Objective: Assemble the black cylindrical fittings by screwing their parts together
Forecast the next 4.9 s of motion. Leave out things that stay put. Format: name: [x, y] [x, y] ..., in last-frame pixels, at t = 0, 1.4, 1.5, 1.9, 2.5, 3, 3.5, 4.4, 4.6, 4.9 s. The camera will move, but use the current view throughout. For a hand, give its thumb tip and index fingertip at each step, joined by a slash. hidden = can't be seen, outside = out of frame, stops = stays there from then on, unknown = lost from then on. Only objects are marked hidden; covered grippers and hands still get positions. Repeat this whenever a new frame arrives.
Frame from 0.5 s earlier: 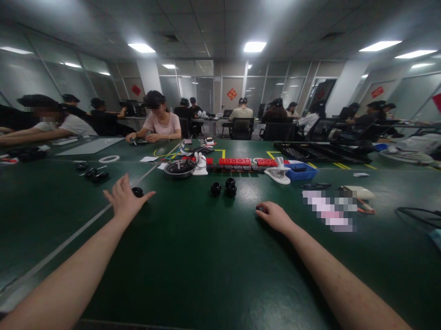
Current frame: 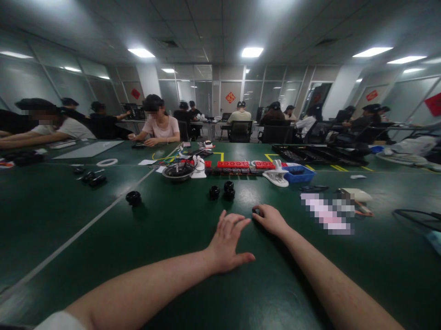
black cylindrical fitting: [229, 187] [237, 188] [240, 188] [253, 193] [259, 214] [246, 231] [227, 239] [224, 232] [222, 232] [226, 231]
left hand: [253, 258]/[247, 220] [264, 284]/[271, 249] [265, 284]/[271, 249] [265, 288]/[272, 252] [250, 243]/[245, 211] [242, 255]/[234, 210] [232, 260]/[228, 218] [227, 252]/[226, 230] [227, 251]/[226, 230] [226, 249]/[227, 229]
right hand: [253, 214]/[253, 211] [234, 182]/[235, 181] [238, 183]/[239, 182] [250, 188]/[251, 187] [256, 211]/[253, 203] [244, 231]/[239, 214] [224, 246]/[221, 212] [220, 239]/[224, 217] [222, 239]/[226, 227] [224, 238]/[224, 229]

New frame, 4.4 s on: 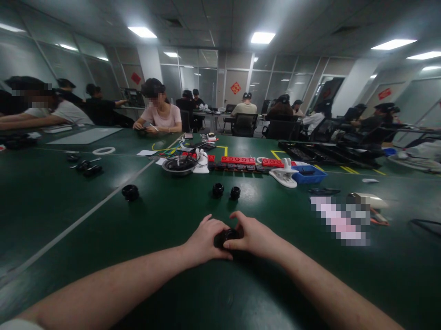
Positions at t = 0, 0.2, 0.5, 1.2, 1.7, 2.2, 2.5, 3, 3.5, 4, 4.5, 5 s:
left hand: [232, 260]/[231, 234] [232, 259]/[230, 234] [231, 255]/[232, 233] [226, 251]/[230, 233] [225, 249]/[228, 231] [229, 250]/[229, 233] [230, 251]/[230, 231] [230, 252]/[227, 236] [232, 254]/[226, 234] [229, 250]/[226, 235] [226, 249]/[226, 233] [226, 248]/[226, 233]
right hand: [225, 246]/[229, 220] [227, 246]/[232, 231] [229, 245]/[230, 234] [225, 248]/[223, 230] [226, 253]/[216, 230] [228, 260]/[212, 241] [231, 261]/[216, 238] [235, 259]/[223, 238] [238, 241]/[232, 229] [230, 244]/[232, 223] [228, 244]/[228, 223] [231, 246]/[226, 222]

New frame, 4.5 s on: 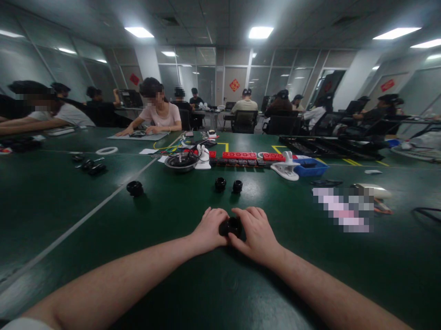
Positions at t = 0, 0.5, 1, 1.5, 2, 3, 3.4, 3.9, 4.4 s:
right hand: [233, 233]/[232, 213] [235, 235]/[229, 212] [234, 237]/[228, 213] [229, 237]/[225, 212] [225, 251]/[218, 225] [238, 238]/[243, 234] [234, 235]/[239, 224] [226, 239]/[232, 221] [228, 234]/[232, 220]

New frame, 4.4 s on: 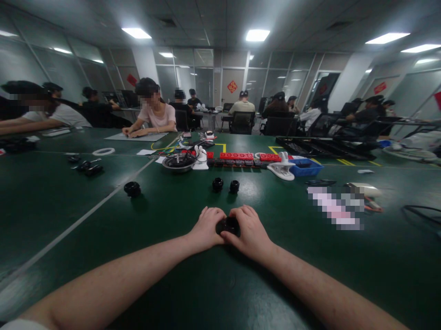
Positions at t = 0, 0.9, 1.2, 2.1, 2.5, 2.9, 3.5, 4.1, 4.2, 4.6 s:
right hand: [225, 233]/[229, 219] [225, 235]/[229, 219] [225, 235]/[229, 217] [227, 227]/[225, 217] [226, 228]/[227, 214] [223, 237]/[220, 223] [230, 242]/[226, 233] [233, 230]/[233, 217] [232, 230]/[233, 215] [225, 235]/[229, 213]

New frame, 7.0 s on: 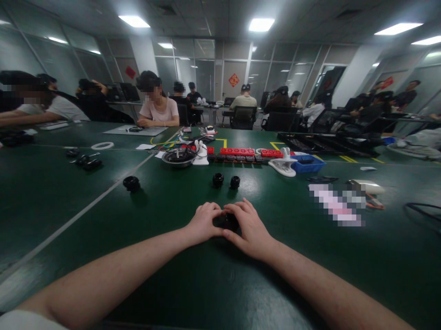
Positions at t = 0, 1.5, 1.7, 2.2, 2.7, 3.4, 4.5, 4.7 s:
right hand: [223, 232]/[223, 211] [234, 225]/[237, 222] [233, 224]/[238, 219] [227, 225]/[232, 213] [228, 226]/[232, 212] [228, 229]/[231, 205] [227, 228]/[229, 201] [224, 228]/[226, 201]

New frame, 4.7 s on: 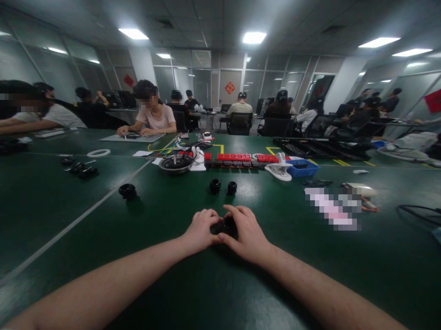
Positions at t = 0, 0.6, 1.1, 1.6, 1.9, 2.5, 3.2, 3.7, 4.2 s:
right hand: [221, 235]/[223, 208] [216, 253]/[211, 223] [225, 245]/[222, 224] [227, 231]/[228, 209] [222, 230]/[226, 205] [224, 228]/[226, 206] [226, 230]/[227, 208] [229, 222]/[234, 198] [379, 213]/[375, 211]

